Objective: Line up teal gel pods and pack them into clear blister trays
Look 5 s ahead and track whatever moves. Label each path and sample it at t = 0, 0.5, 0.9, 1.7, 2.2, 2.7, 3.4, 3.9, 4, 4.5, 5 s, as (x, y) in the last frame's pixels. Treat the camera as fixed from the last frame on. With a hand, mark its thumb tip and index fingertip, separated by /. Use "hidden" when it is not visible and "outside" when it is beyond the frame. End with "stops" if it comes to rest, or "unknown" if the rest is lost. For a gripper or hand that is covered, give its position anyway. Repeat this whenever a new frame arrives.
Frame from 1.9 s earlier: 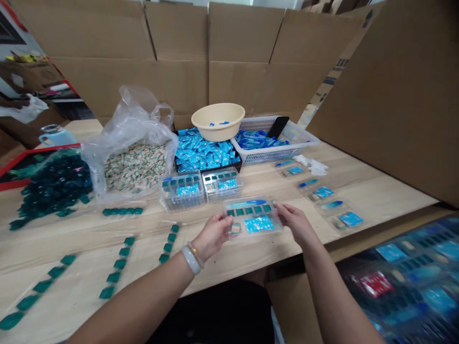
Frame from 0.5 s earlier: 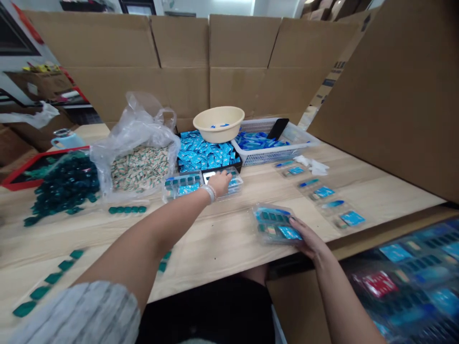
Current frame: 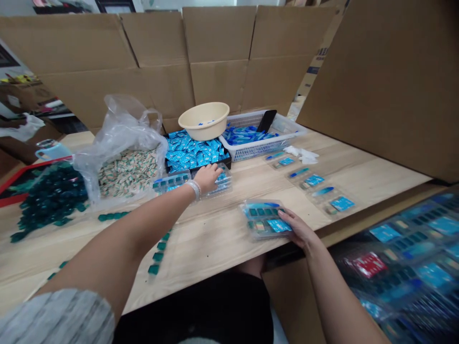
filled clear blister tray: (266, 220) (267, 220) (267, 220) (266, 220) (266, 222) (266, 223) (272, 205) (254, 202) stops
left hand: (217, 185)/(222, 173) (217, 184)/(222, 171) (218, 186)/(221, 176) (216, 183)/(220, 183) (219, 190)/(221, 181) (219, 187)/(222, 178) (219, 185)/(220, 178) stops
right hand: (278, 212)/(274, 208) (278, 212)/(276, 208) (277, 212)/(274, 208) (276, 213)/(274, 208) (276, 213)/(274, 209) (276, 214)/(273, 208) (282, 199)/(284, 196) (231, 187)/(232, 187) unknown

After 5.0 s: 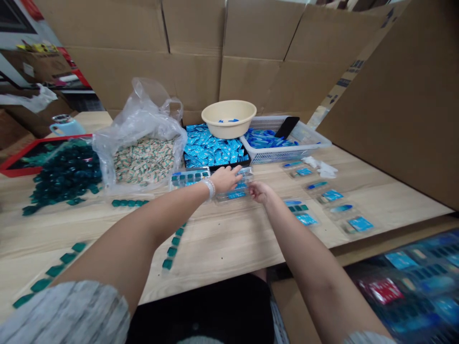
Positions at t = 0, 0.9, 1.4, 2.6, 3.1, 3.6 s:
filled clear blister tray: (234, 180) (234, 180) (231, 181) (285, 198) (237, 177) (232, 179)
left hand: (237, 186)/(240, 178) (237, 186)/(240, 178) (238, 199)/(248, 190) (269, 208)/(263, 190) (218, 210)/(216, 194) (162, 184)/(163, 181)

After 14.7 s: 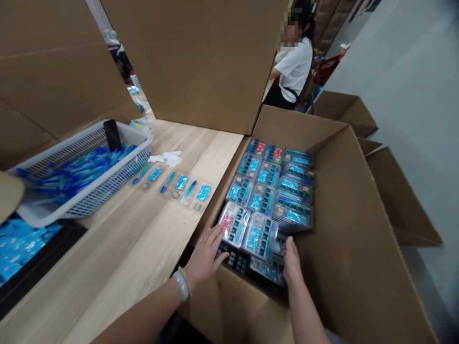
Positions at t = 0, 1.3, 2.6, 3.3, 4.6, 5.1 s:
blister tray with blue tube and sachet: (148, 176) (148, 176) (82, 281) (38, 332) (51, 328) outside
blister tray with blue tube and sachet: (176, 183) (176, 183) (140, 210) (119, 230) stops
clear tray of teal pods: hidden outside outside outside (38, 320) outside
left hand: (227, 253)/(227, 232) outside (45, 334)/(58, 312) outside outside/(27, 336) outside
right hand: (291, 237)/(285, 234) outside (123, 245)/(128, 226) outside (73, 294)/(83, 287) outside

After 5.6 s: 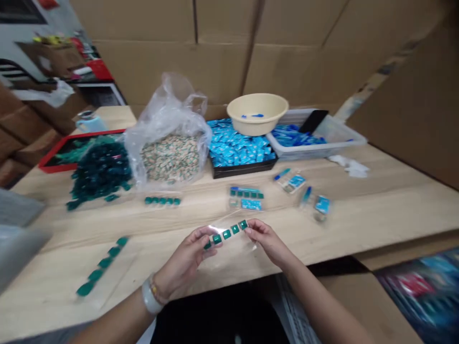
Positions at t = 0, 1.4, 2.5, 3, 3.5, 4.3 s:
blister tray with blue tube and sachet: (291, 182) (279, 184) (273, 184) stops
clear tray of teal pods: (226, 234) (277, 177) (273, 176) stops
clear tray of teal pods: (104, 265) (104, 265) (298, 224) (329, 197) (317, 204) (313, 202)
left hand: (211, 236)/(217, 231) (243, 220)/(240, 201) (300, 212)/(297, 213) (327, 197)/(314, 185) (316, 204)/(307, 194) (310, 204)/(300, 198)
right hand: (248, 228)/(246, 226) (292, 177)/(296, 176) (317, 227)/(310, 226) (349, 182)/(341, 180) (334, 182)/(333, 191) (334, 190)/(331, 196)

